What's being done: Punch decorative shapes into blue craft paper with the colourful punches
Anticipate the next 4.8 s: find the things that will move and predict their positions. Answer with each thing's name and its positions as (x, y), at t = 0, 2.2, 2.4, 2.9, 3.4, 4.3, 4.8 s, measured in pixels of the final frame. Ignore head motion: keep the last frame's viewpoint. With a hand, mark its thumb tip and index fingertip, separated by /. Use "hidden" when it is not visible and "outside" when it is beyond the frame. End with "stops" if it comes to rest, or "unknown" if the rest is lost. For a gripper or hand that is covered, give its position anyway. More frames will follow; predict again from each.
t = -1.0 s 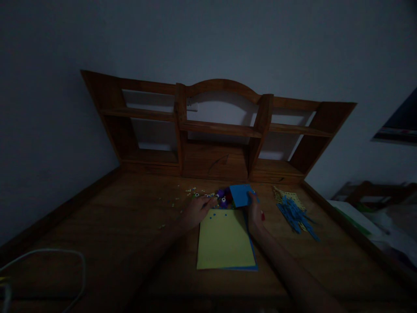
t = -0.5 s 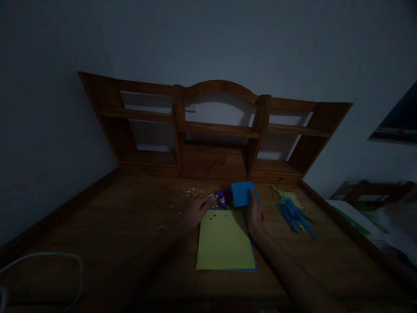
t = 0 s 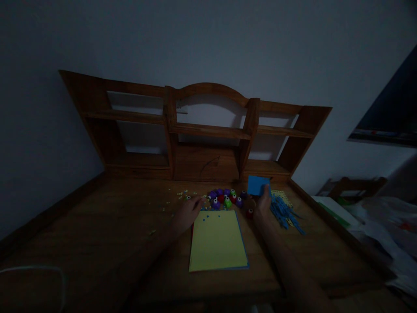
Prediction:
blue paper square: (258, 185) (255, 185) (255, 184) (254, 183) (219, 194) (214, 205) (213, 207)
red craft punch: hidden hidden hidden (221, 181) (198, 196) (197, 201) (199, 203)
left hand: (204, 199)/(206, 203) (238, 203)/(235, 196) (237, 203)/(237, 195) (228, 184)/(223, 182) (198, 197)/(202, 192) (202, 208)/(201, 198) (204, 211)/(201, 199)
right hand: (269, 185)/(259, 188) (263, 185)/(257, 199) (263, 184)/(256, 198) (262, 185)/(250, 199) (221, 199)/(224, 205) (219, 206)/(221, 211) (216, 208)/(219, 213)

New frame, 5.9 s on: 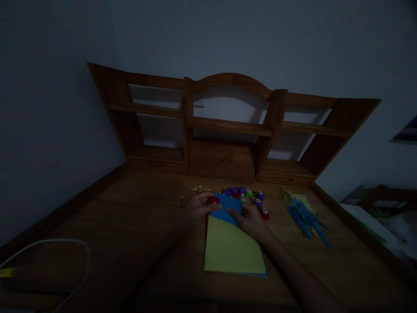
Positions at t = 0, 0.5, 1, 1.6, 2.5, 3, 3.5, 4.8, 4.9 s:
blue paper square: (227, 209) (227, 214) (226, 210) (229, 209) (230, 208) (230, 208) (230, 208) (235, 202) (235, 203)
left hand: (221, 207)/(218, 198) (224, 208)/(220, 205) (222, 205)/(218, 200) (222, 204)/(221, 200) (221, 204)/(221, 201) (222, 205)/(224, 203) (222, 203)/(220, 203) (211, 193)/(213, 192) (213, 194)/(215, 192)
right hand: (231, 210)/(232, 214) (230, 212)/(230, 215) (231, 210)/(230, 212) (234, 205)/(239, 215) (235, 204)/(239, 214) (235, 204)/(239, 214) (235, 203)/(238, 213) (241, 200)/(245, 209) (240, 199)/(245, 209)

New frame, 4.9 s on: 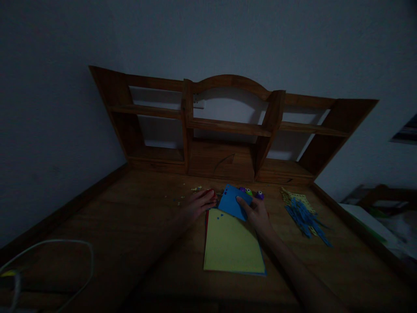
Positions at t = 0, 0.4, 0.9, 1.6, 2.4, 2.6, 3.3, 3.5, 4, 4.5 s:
blue paper square: (234, 203) (233, 206) (233, 198) (235, 202) (234, 208) (235, 209) (233, 209) (232, 210) (233, 214) (233, 214)
red craft punch: (212, 198) (215, 197) (215, 195) (218, 202) (219, 205) (220, 204) (209, 209) (209, 209) (210, 211) (204, 202)
left hand: (212, 194)/(214, 193) (213, 194)/(216, 194) (211, 192)/(214, 194) (216, 200)/(222, 202) (221, 207)/(226, 202) (223, 208)/(227, 203) (224, 209)/(223, 212) (223, 208)/(223, 208) (220, 211)/(222, 212) (214, 202)/(215, 203)
right hand: (239, 199)/(244, 209) (237, 203)/(241, 212) (239, 198)/(247, 183) (238, 206)/(231, 192) (234, 209)/(226, 199) (236, 211)/(227, 199) (233, 206)/(228, 204) (230, 209)/(225, 206) (228, 213)/(224, 210) (234, 207)/(232, 214)

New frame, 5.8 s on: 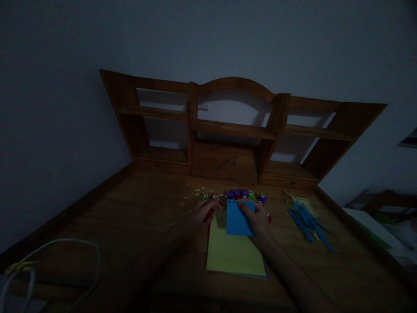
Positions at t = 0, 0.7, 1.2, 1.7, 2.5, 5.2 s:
blue paper square: (240, 217) (234, 199) (233, 222) (275, 179) (271, 180) (271, 181)
red craft punch: (210, 214) (210, 208) (208, 205) (214, 203) (216, 205) (226, 203)
left hand: (218, 199)/(221, 210) (225, 207)/(222, 217) (223, 206)/(224, 193) (221, 207)/(220, 196) (218, 210)/(220, 204) unknown
right hand: (241, 202)/(239, 202) (249, 192)/(237, 203) (243, 211)/(241, 210) (273, 192)/(273, 192) stops

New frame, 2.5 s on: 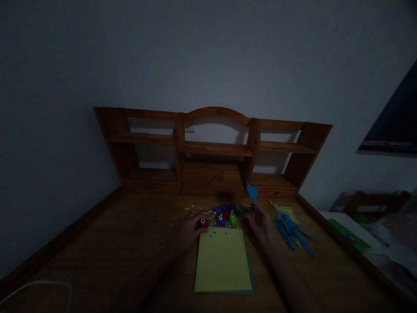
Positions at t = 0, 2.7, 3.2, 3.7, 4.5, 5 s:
blue paper square: (252, 194) (252, 194) (253, 194) (253, 194) (240, 202) (234, 208)
red craft punch: (204, 223) (214, 220) stops
purple craft punch: (218, 210) (218, 210) (218, 210) (218, 211) (215, 204) (201, 198)
right hand: (255, 205)/(257, 203) (257, 204)/(258, 205) (257, 204)/(257, 205) (256, 204)/(257, 205) (251, 204)/(251, 201) (246, 207)/(246, 205)

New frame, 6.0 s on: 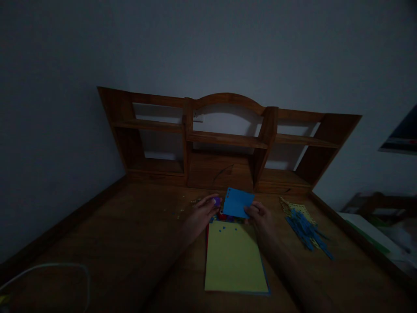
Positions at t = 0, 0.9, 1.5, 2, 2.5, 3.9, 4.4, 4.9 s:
blue paper square: (238, 203) (233, 210) (232, 214) (232, 214) (233, 213) (232, 216) stops
purple craft punch: (216, 201) (217, 206) (219, 211) stops
left hand: (214, 201)/(217, 197) (221, 210)/(220, 201) (224, 217)/(225, 207) (225, 217)/(223, 207) (225, 218)/(222, 208) (225, 219)/(224, 212) stops
right hand: (246, 208)/(247, 207) (240, 214)/(241, 214) (236, 217)/(235, 218) (237, 215)/(235, 217) (238, 214)/(236, 216) (237, 216)/(238, 221) (236, 217)/(237, 223) (235, 218)/(237, 225)

